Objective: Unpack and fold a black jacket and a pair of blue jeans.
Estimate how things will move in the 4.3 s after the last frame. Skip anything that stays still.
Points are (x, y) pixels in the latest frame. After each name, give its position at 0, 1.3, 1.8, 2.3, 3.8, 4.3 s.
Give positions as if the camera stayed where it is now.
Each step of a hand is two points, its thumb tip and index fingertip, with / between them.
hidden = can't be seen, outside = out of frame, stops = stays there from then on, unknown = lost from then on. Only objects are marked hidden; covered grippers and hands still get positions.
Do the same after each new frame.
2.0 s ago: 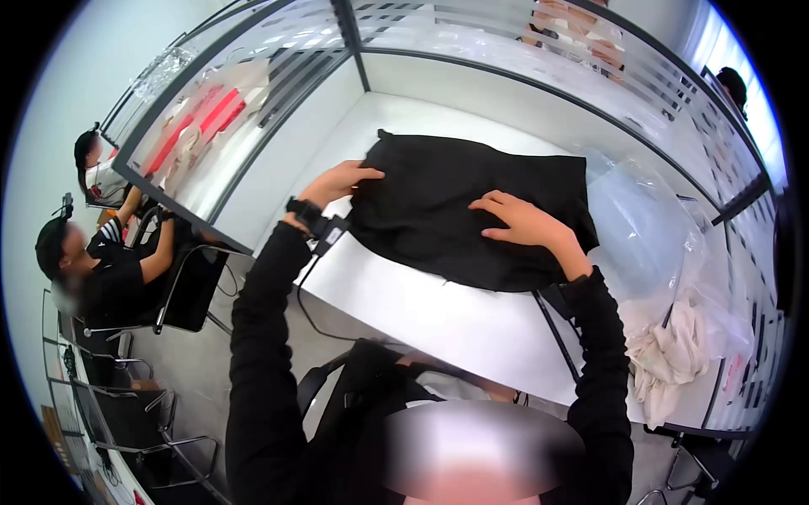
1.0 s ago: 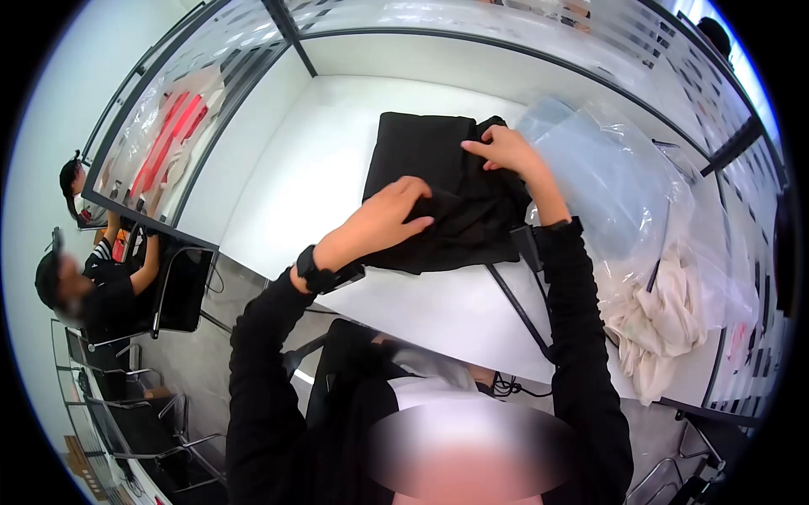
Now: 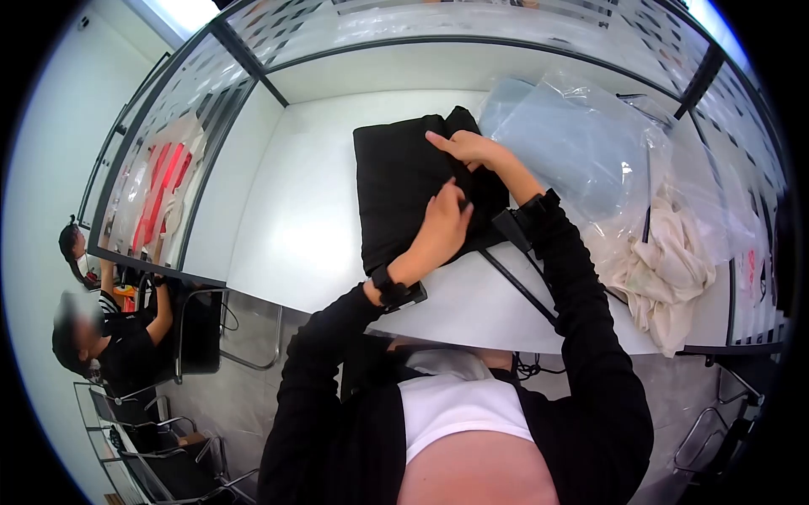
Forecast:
black jacket: (423, 187) (435, 197) (387, 193) (374, 194) (324, 221) (323, 216)
clear zip bag for the jacket: (559, 259) (559, 259) (559, 259) (559, 259) (526, 197) (488, 214)
left hand: (467, 208)/(456, 193) (431, 282)/(439, 241) (333, 254)/(338, 245) (338, 279)/(332, 251) (281, 270)/(277, 247) (290, 252)/(281, 241)
right hand: (424, 141)/(454, 161) (468, 184)/(462, 139) (430, 175)/(430, 136) (533, 257)/(541, 233) (494, 222)/(483, 210) (435, 235)/(435, 218)

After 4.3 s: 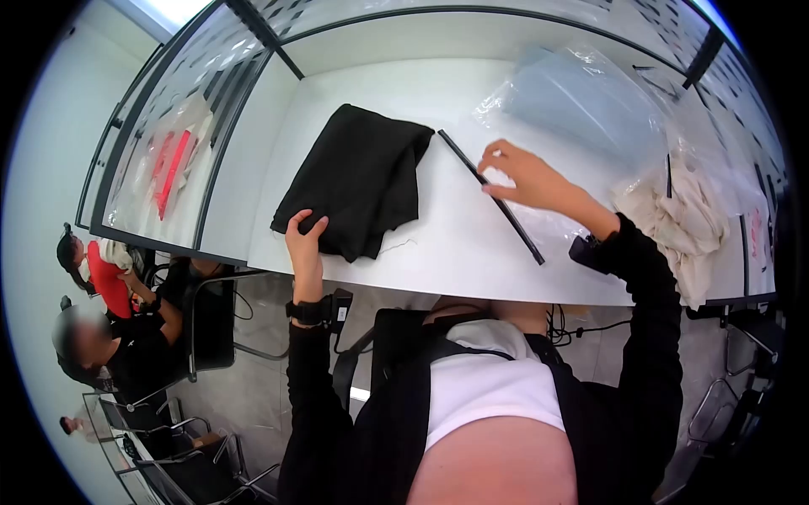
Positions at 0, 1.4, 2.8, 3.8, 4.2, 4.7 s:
black jacket: (359, 179) (404, 206) (449, 216) (473, 225) (475, 179) (480, 148)
clear zip bag for the jacket: (541, 164) (528, 156) (555, 175) (520, 149) (509, 141) (490, 150)
left hand: (325, 218)/(312, 209) (374, 186)/(381, 181) (415, 186)/(439, 182) (471, 175)/(467, 173) (447, 144)/(460, 153) (450, 118)/(462, 117)
right hand: (487, 188)/(484, 172) (421, 218)/(402, 200) (495, 177)/(499, 175) (476, 193)/(481, 185) (528, 219)/(530, 208) (501, 254)/(501, 247)

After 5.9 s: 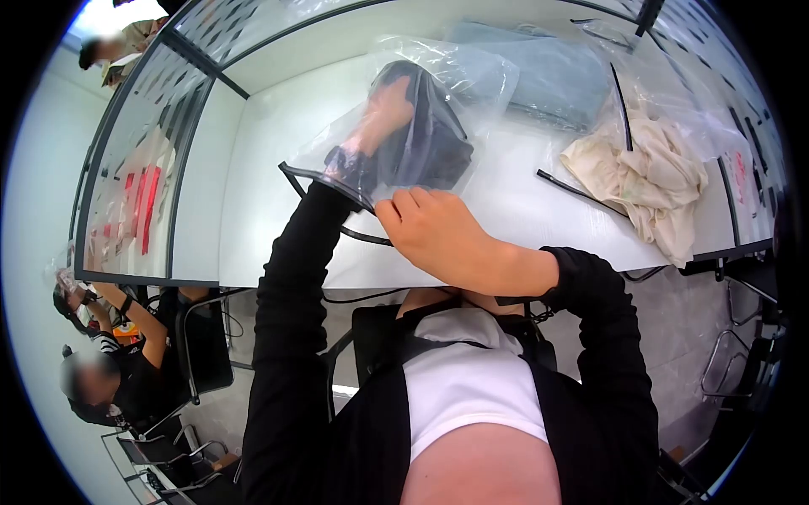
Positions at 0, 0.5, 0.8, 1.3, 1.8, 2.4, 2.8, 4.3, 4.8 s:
black jacket: (421, 133) (401, 130) (397, 133) (393, 136) (391, 133) (380, 149) stops
clear zip bag for the jacket: (404, 133) (387, 143) (388, 141) (380, 154) (376, 162) (375, 181) (365, 182) (393, 177) (389, 178)
left hand: (403, 103)/(408, 86) (383, 107)/(381, 99) (418, 119)/(416, 103) (419, 115)/(434, 79) (386, 112)/(366, 89) (401, 270)/(418, 237) (423, 276)/(420, 265) (382, 142)/(380, 91) (389, 163)/(385, 117)
right hand: (409, 224)/(403, 215) (406, 241)/(401, 233) (401, 233)/(397, 224) (388, 273)/(374, 253) (409, 265)/(401, 253) (455, 267)/(458, 240) (445, 267)/(438, 259) (400, 151)/(386, 93) (401, 170)/(387, 114)

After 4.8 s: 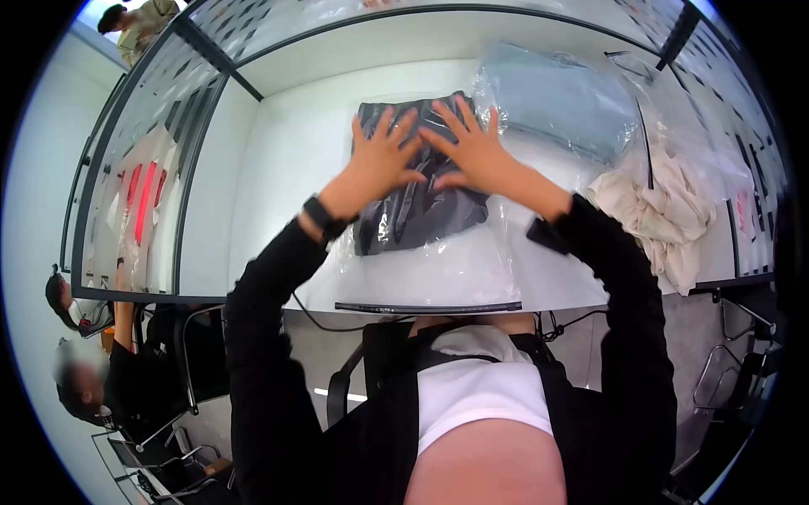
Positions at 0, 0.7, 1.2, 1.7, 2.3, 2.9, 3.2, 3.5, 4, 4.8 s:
black jacket: (420, 177) (426, 185) (426, 185) (426, 185) (430, 186) (426, 182) (404, 147) (425, 208) (408, 160) (414, 186)
clear zip bag for the jacket: (423, 202) (430, 215) (435, 220) (434, 216) (442, 219) (434, 211) (424, 192) (434, 237) (406, 142) (419, 211)
left hand: (424, 187)/(422, 138) (435, 308)/(450, 259) (510, 318)/(514, 307) (506, 314)/(511, 308) (352, 326)/(357, 322) (341, 288)/(357, 276) (281, 244)/(296, 231) (335, 313)/(349, 308) (321, 116)/(321, 128) (365, 187)/(352, 189)
right hand: (438, 195)/(426, 135) (495, 284)/(475, 247) (531, 312)/(528, 307) (532, 311)/(533, 308) (558, 284)/(561, 286) (548, 262)/(534, 245) (589, 191)/(574, 178) (563, 281)/(552, 277) (488, 83)/(490, 82) (526, 209)/(520, 211)

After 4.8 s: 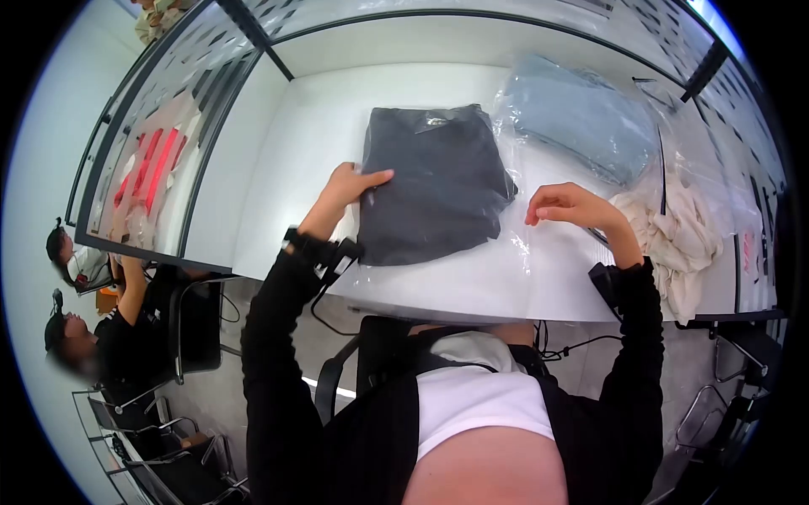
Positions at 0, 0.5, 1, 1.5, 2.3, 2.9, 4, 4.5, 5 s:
clear zip bag for the jacket: (436, 206) (93, 37) hidden hidden hidden hidden hidden hidden hidden
blue jeans in a clear zip bag: (582, 122) (582, 122) (582, 122) (579, 125) (477, 130) (463, 134) (440, 120) (442, 120) (450, 128)
left hand: (387, 175)/(372, 177) (168, 40)/(183, 34) (482, 124)/(467, 110) (490, 120)/(474, 122) (481, 196)/(501, 173) (486, 244)/(502, 225) (502, 225)/(502, 225) (411, 217)/(415, 214) (347, 229)/(350, 222)
right hand: (541, 216)/(535, 218) (562, 251)/(555, 246) (600, 230)/(595, 227) (621, 228)/(618, 223) (565, 180)/(567, 174) (513, 225)/(513, 237) (517, 212)/(524, 230) (530, 204)/(550, 220) (544, 206)/(559, 221)

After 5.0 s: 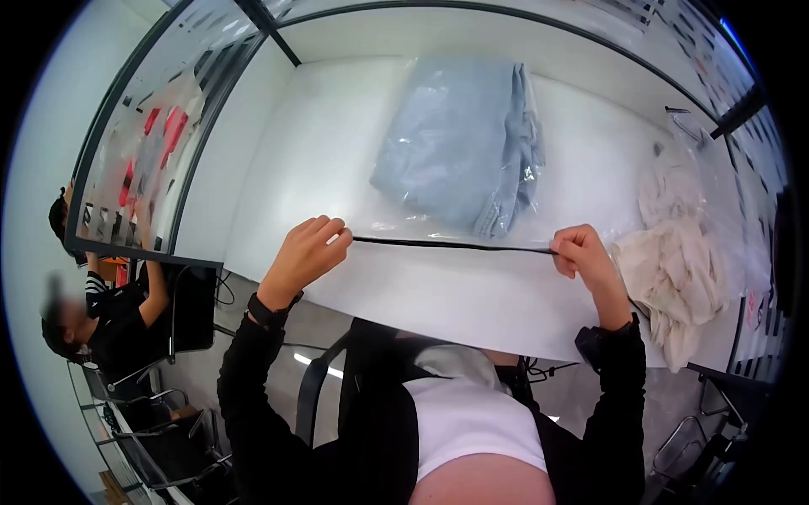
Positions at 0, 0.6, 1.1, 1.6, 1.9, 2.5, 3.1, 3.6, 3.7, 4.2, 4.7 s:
black jacket: hidden hidden hidden (279, 99) (279, 99) (325, 123) (322, 93) hidden hidden hidden hidden
clear zip bag for the jacket: hidden hidden hidden (279, 99) (279, 99) (362, 129) (303, 74) hidden hidden hidden hidden
blue jeans in a clear zip bag: (459, 148) (481, 164) (503, 171) (497, 241) (508, 244) (487, 216) (474, 212) (475, 210) (473, 208) (479, 230) (486, 236)
left hand: (338, 243)/(342, 238) (455, 204)/(487, 176) (345, 101)/(355, 101) (364, 200)/(359, 185) (365, 205)/(360, 197) (311, 167)/(315, 122) (272, 102)/(244, 58) (298, 109)/(298, 94) (330, 142)/(332, 128) (349, 199)/(347, 180) (364, 230)/(365, 201)
right hand: (554, 243)/(567, 263) (573, 209)/(573, 230) (613, 185)/(583, 176) (577, 201)/(570, 195) (577, 195)/(567, 206) (576, 197)/(578, 219) (576, 198)/(576, 216) (579, 198)/(578, 218) stops

